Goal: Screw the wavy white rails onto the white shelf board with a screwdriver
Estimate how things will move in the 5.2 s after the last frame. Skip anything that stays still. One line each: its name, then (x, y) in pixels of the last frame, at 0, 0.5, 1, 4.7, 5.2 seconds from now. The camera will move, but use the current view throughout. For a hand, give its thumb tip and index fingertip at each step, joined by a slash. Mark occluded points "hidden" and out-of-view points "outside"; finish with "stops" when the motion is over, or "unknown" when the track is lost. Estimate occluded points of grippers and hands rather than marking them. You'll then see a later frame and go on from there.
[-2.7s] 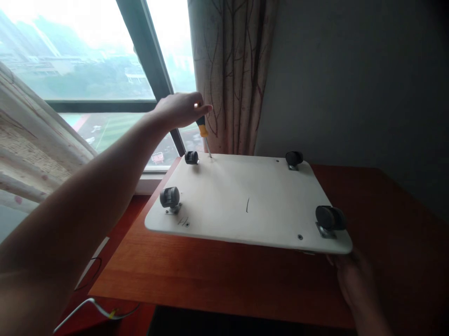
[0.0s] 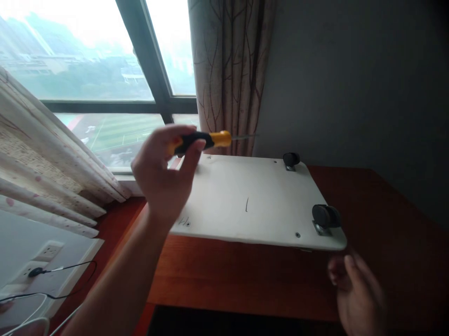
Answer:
yellow and black screwdriver: (212, 140) (287, 284) (335, 314) (330, 281) (330, 281)
white shelf board with wavy rails and casters: (245, 198) (245, 198) (245, 198) hidden (237, 203)
left hand: (204, 144)/(196, 130) (285, 314)/(287, 294) outside/(304, 320) unknown
right hand: (347, 256)/(341, 249) (306, 294)/(286, 279) unknown

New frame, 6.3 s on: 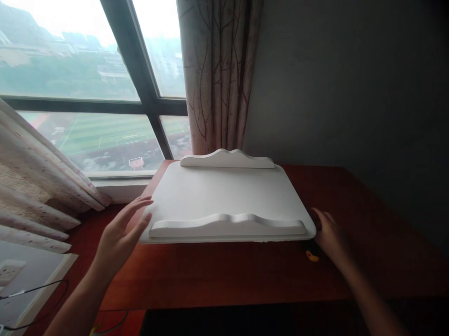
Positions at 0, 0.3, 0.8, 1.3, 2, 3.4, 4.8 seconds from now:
yellow and black screwdriver: (311, 252) (303, 255) (327, 226) (267, 208) (260, 201) (261, 200) (271, 197)
left hand: (152, 213)/(154, 203) (164, 235)/(164, 220) (168, 234)/(162, 223) (167, 232)/(162, 224) (166, 233)/(162, 224) (165, 233)/(162, 223) (178, 227)/(174, 219)
right hand: (312, 223)/(310, 209) (303, 230)/(302, 225) (330, 218)/(333, 211) (282, 207)/(276, 200) (266, 202)/(260, 199) (286, 201)/(280, 195) (307, 226)/(301, 218)

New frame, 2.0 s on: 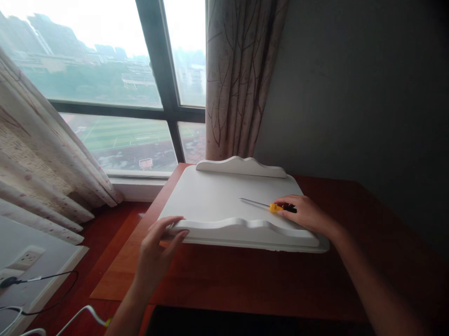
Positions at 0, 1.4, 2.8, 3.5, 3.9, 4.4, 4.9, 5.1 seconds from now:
yellow and black screwdriver: (280, 207) (277, 207) (285, 205) (274, 199) (365, 195) stops
white shelf board with wavy rails and casters: (241, 203) (240, 203) (247, 200) (249, 199) (254, 199) (282, 196) (307, 193) (313, 193)
left hand: (184, 231)/(180, 223) (184, 231)/(180, 221) (196, 227)/(192, 219) (200, 227)/(196, 219) (206, 226)/(203, 219) (241, 218)/(239, 213) (281, 211)/(278, 207) (290, 210)/(286, 205)
right hand: (279, 211)/(273, 207) (300, 210)/(294, 204) (321, 238)/(315, 230) (273, 202)/(273, 199) (288, 208)/(286, 204) (337, 216)/(333, 215) (369, 211)/(365, 208) (376, 209)/(373, 207)

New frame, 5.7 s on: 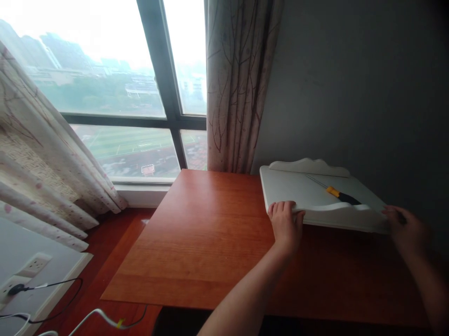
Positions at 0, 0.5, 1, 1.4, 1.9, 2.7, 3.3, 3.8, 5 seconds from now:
left hand: (302, 213)/(299, 207) (258, 220)/(265, 222) (240, 227)/(238, 231) (240, 226)/(237, 232) (240, 226)/(237, 232) (240, 226)/(237, 232) (240, 226)/(238, 233) stops
right hand: (384, 205)/(383, 210) (338, 223)/(326, 234) (245, 222)/(245, 236) stops

